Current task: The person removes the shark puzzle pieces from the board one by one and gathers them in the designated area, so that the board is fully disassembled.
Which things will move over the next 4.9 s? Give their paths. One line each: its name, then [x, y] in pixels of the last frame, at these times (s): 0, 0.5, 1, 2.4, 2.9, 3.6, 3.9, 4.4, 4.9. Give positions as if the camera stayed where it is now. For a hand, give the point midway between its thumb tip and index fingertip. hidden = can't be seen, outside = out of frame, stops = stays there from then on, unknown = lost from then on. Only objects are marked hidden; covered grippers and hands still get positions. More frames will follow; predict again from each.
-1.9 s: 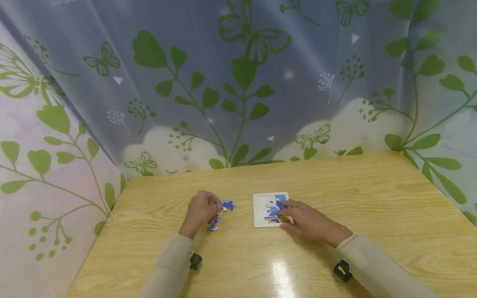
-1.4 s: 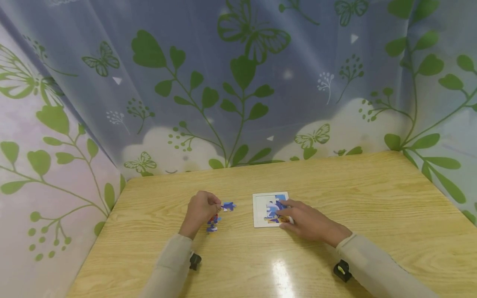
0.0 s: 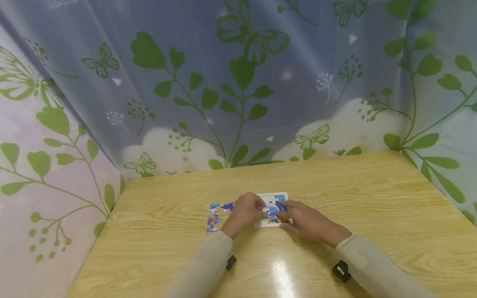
light blue and white puzzle piece: [272, 209] [272, 210] [271, 209] [262, 207] [242, 208] [227, 214] [225, 219] stops
left hand: [265, 208] [266, 207] [266, 208] [256, 201] [238, 202] [223, 209] [222, 212] stops

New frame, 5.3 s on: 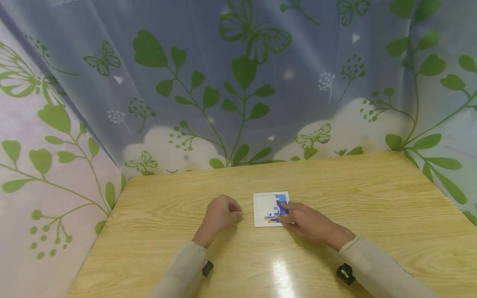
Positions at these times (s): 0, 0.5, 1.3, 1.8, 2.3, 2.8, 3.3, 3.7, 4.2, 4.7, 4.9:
blue, white and orange puzzle piece: [273, 219] [273, 219] [274, 219] [273, 219] [273, 219] [269, 217] [252, 217] [236, 220] [226, 229] stops
left hand: [242, 211] [264, 213] [269, 215] [270, 214] [269, 212] [264, 209] [247, 210] [234, 212] [223, 220] stops

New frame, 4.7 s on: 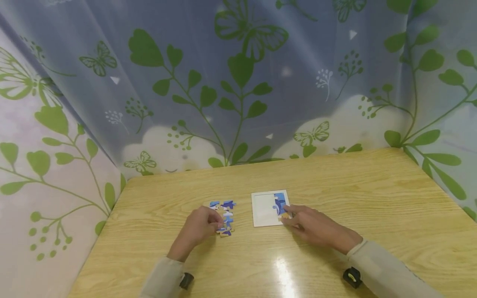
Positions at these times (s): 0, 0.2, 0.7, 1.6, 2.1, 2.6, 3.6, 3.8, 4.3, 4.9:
sky blue corner puzzle piece: [279, 196] [279, 196] [279, 196] [279, 196] [279, 196] [279, 196] [279, 196] [279, 195] [278, 195] [254, 198]
left hand: [223, 222] [224, 222] [225, 223] [250, 207] [267, 202] [274, 200] [275, 197] [275, 196] [272, 197] [250, 199]

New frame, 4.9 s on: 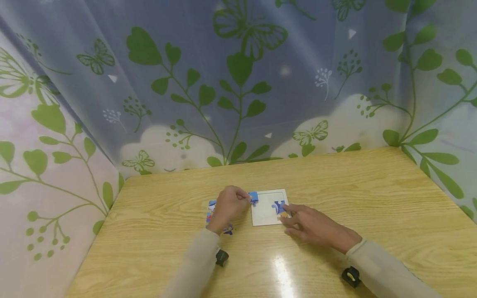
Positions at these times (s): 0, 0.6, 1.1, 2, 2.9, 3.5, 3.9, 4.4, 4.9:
sky blue corner puzzle piece: [253, 197] [240, 201] [241, 202] hidden [240, 203] stops
left hand: [249, 198] [236, 201] [235, 204] [258, 204] [272, 204] stops

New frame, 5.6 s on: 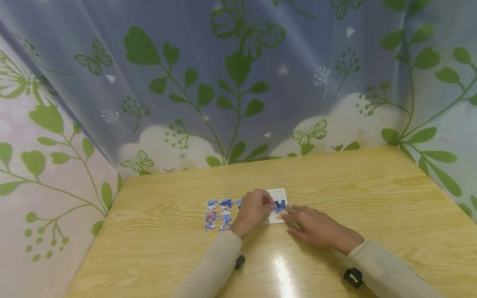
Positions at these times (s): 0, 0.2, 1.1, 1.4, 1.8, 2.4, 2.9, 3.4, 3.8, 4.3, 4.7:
dark blue edge puzzle piece: [279, 205] [279, 205] [282, 205] [276, 205] [257, 206] [239, 211] [241, 215] stops
left hand: [272, 204] [272, 204] [274, 202] [269, 202] [250, 205] [233, 210] [236, 213] [238, 211] [251, 208] [271, 208] [275, 209]

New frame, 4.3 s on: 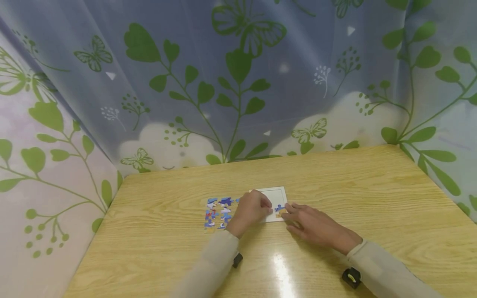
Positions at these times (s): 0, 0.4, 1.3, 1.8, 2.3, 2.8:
orange and blue corner puzzle piece: [281, 211] [281, 211] [280, 210] [274, 207] [251, 213] hidden
left hand: [270, 206] [275, 207] [275, 206] [269, 201] [247, 208] unknown

